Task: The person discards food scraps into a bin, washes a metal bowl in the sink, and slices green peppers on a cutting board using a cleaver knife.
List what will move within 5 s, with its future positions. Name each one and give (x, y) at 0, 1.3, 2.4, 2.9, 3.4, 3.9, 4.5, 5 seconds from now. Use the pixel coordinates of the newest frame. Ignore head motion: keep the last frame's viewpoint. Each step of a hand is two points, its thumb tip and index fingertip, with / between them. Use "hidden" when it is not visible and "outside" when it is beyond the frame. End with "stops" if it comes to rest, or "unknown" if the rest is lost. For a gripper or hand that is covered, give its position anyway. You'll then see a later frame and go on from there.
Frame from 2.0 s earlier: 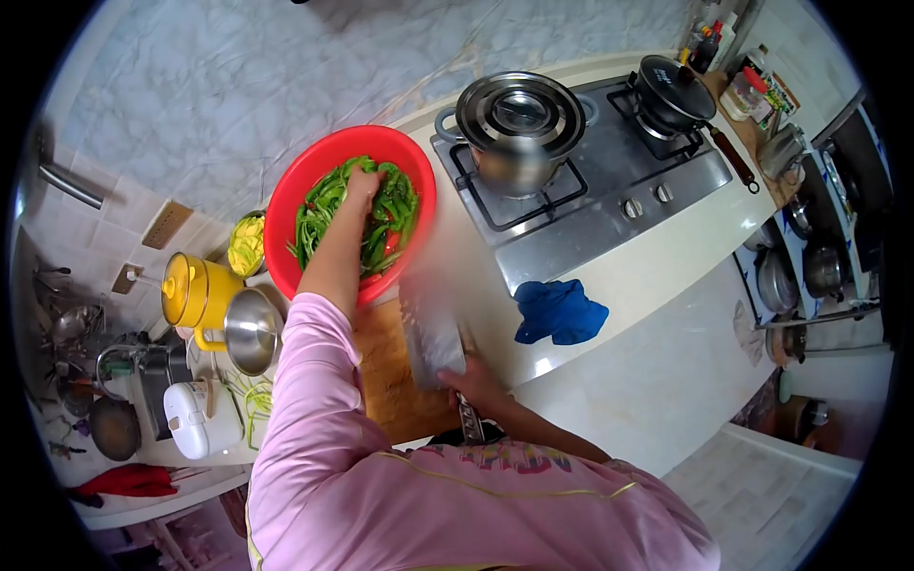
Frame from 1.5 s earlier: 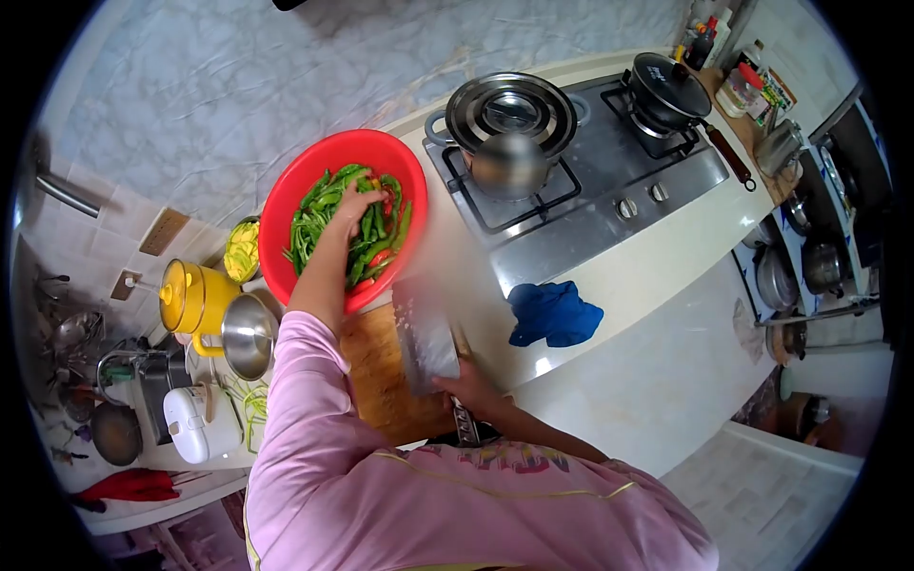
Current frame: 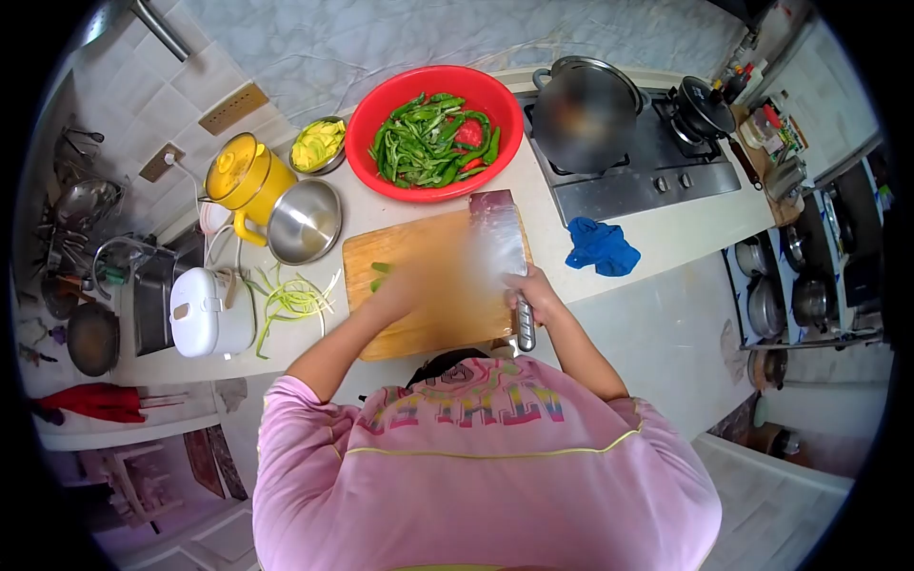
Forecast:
steel cleaver: (500, 246) (503, 239) (506, 239) (497, 243) (499, 246) (496, 263) (498, 279) (504, 268)
handful of green peppers: (383, 277) (420, 285) (420, 285) (420, 285) (389, 280) (411, 278) (403, 269) (379, 265)
left hand: (427, 286)/(447, 274) (445, 170)/(439, 153) (462, 143)/(457, 136) (449, 161)/(433, 148) (388, 272)/(382, 252) (409, 304)/(402, 258) (393, 297)/(392, 286) (419, 305)/(418, 294)
right hand: (503, 276)/(505, 272) (506, 273)/(505, 267) (509, 275)/(508, 272) (501, 278)/(501, 277) (503, 275)/(504, 269) (498, 292)/(504, 284) (501, 308)/(507, 299) (519, 302)/(519, 290)

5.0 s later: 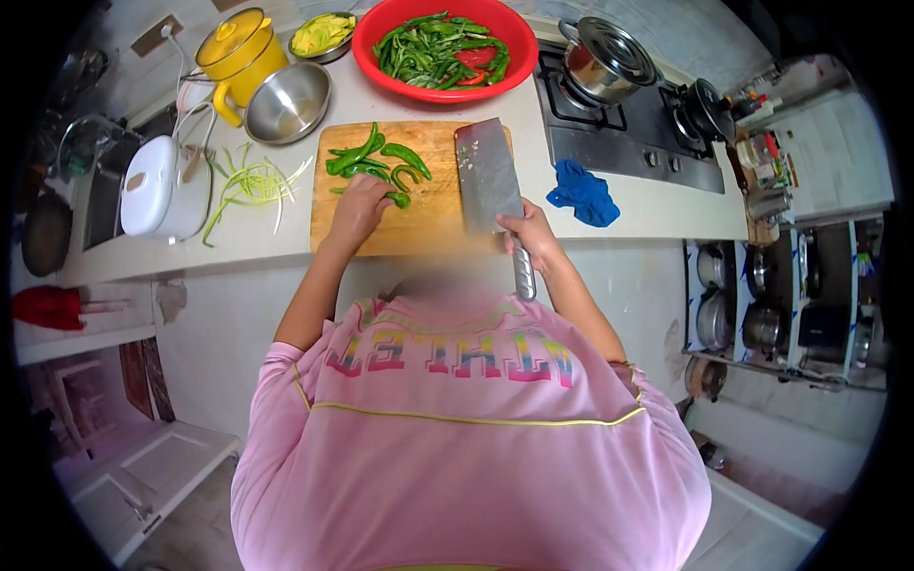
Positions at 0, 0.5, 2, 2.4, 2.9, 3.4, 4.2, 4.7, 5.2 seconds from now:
steel cleaver: (490, 180) (452, 175) (388, 176) (385, 197) (392, 187) (370, 188) (378, 191) (380, 192) (379, 170)
long green pepper: (391, 197) (384, 208) (380, 205) (370, 204) (379, 207) (369, 206) (382, 208) stops
left hand: (391, 201)/(393, 189) (400, 227)/(403, 218) (391, 226)/(397, 210) (394, 226)/(399, 214) (393, 232)/(401, 216) (393, 227)/(400, 213) (376, 224)/(381, 213) (376, 223)/(381, 209) (358, 220)/(362, 209)
right hand: (498, 217)/(500, 207) (491, 214)/(488, 208) (440, 202)/(441, 192) (448, 214)/(439, 203) (448, 213)/(451, 203) (423, 211)/(424, 202) (428, 212)/(433, 206) (430, 218)/(438, 210) (416, 210)/(425, 203)

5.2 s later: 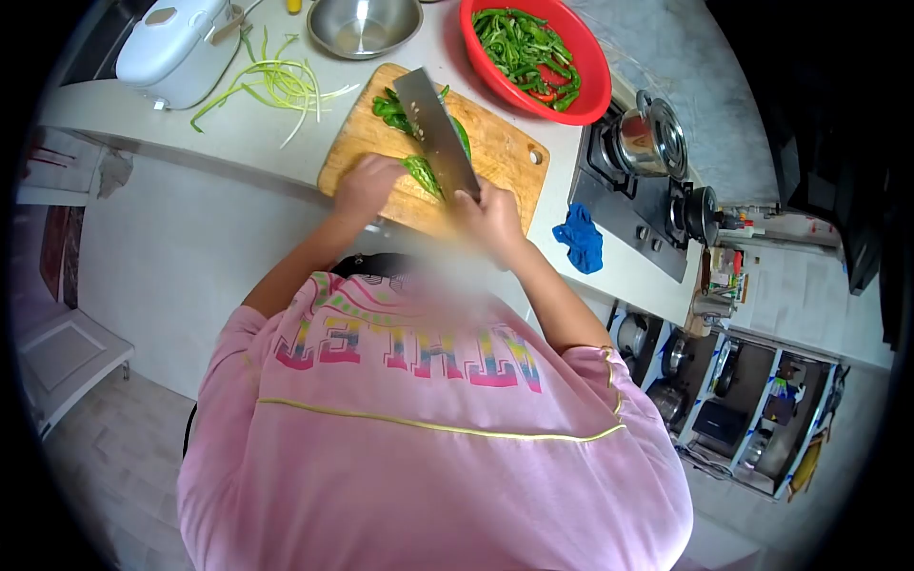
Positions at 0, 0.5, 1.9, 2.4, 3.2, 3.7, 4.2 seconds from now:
steel cleaver: (438, 137) (416, 158) (554, 190) (484, 165) (442, 162) (455, 166) (420, 162)
long green pepper: (418, 171) (417, 181) (472, 172) stops
curled green pepper: (447, 149) (447, 149) hidden (427, 178) (426, 186) stops
left hand: (389, 175)/(399, 167) (389, 175)/(400, 167) (472, 134)/(480, 128) (413, 179)/(433, 168) (415, 183)/(423, 178) (410, 184)/(417, 178) (407, 187)/(410, 185)
right hand: (458, 194)/(467, 191) (459, 201)/(465, 198) (544, 240)/(544, 243) (491, 221)/(492, 219) (467, 213)/(473, 207) (479, 217)/(484, 213) (456, 219)/(458, 215)

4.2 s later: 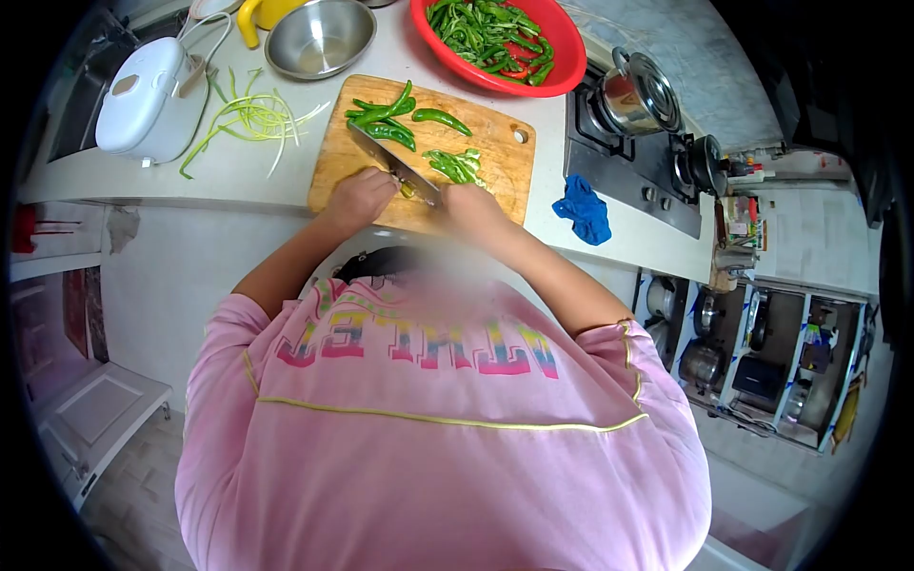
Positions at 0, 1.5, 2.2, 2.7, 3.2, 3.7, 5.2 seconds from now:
steel cleaver: (398, 166) (380, 149) (398, 169) (382, 144) (385, 162) (360, 161) (447, 147)
curled green pepper: (404, 187) (399, 190) (386, 194) (388, 187) (382, 191) (388, 189) (405, 170)
left hand: (392, 192)/(394, 190) (382, 196)/(391, 189) (379, 190)/(376, 190) (381, 186)/(376, 185) (370, 188)/(371, 180) (366, 191)/(373, 183) (375, 186)/(377, 178)
right hand: (444, 214)/(445, 210) (416, 199)/(425, 194) (440, 211)/(452, 206) (420, 192)/(432, 188) (436, 191)/(447, 188) (414, 191)/(418, 189) (472, 194)/(474, 190)

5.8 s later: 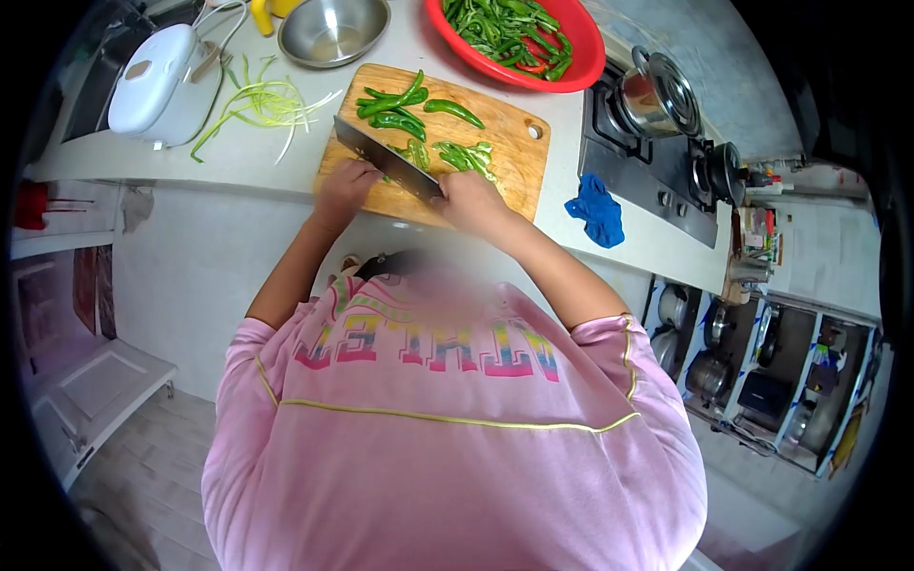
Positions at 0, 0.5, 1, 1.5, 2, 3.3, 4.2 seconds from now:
steel cleaver: (391, 161) (399, 140) (532, 140) (540, 150) (438, 174) (402, 134) (411, 133)
curled green pepper: (414, 153) (440, 152) (465, 152) hidden hidden hidden hidden
thick green pepper: (454, 110) (454, 110) (454, 110) (463, 100) (370, 164) (407, 164) (404, 167)
left hand: (369, 182)/(377, 175) (376, 177)/(378, 168) (458, 160)/(457, 142) (442, 110)/(455, 95) (348, 175)/(353, 163) (394, 182)/(408, 168) (378, 183)/(391, 165)
right hand: (439, 202)/(447, 200) (433, 188)/(444, 188) (532, 196)/(535, 203) (540, 206)/(544, 212) (470, 220)/(472, 219) (443, 177)/(450, 177) (450, 181)/(462, 183)

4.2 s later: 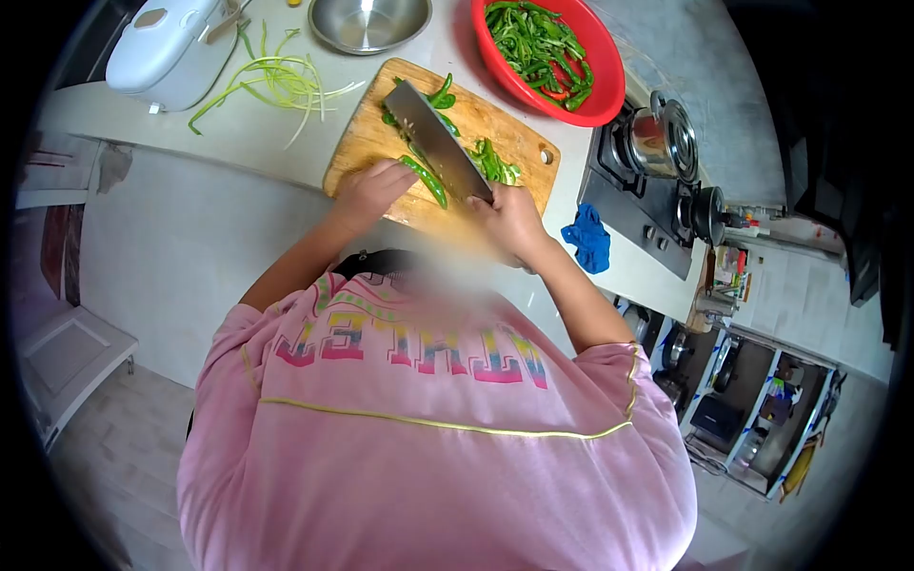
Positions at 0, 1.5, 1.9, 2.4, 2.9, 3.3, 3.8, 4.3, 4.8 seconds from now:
steel cleaver: (440, 144) (426, 159) (456, 149) (419, 166) (454, 140) (532, 163) (552, 198) (492, 166) (465, 186)
thick green pepper: (424, 177) (430, 186) (423, 178) (423, 175) (426, 173) (442, 179) (483, 179) hidden hidden
glossy green pepper: (447, 124) (447, 124) (447, 124) (447, 124) (447, 124) (447, 124) (464, 131) (446, 188) (409, 146)
left hand: (397, 190)/(414, 174) (398, 183)/(415, 172) (390, 187)/(405, 177) (392, 184)/(405, 176) (392, 185)/(405, 179) (421, 184)/(434, 156) (431, 135)/(451, 122) (416, 193)/(431, 182) (380, 146)/(384, 139)
right hand: (472, 201)/(482, 204) (456, 214)/(466, 216) (469, 208)/(477, 208) (461, 213)/(474, 216) (471, 199)/(475, 193) (528, 228)/(529, 226) (540, 252)/(541, 263) (503, 229)/(507, 228) (494, 239)/(500, 240)

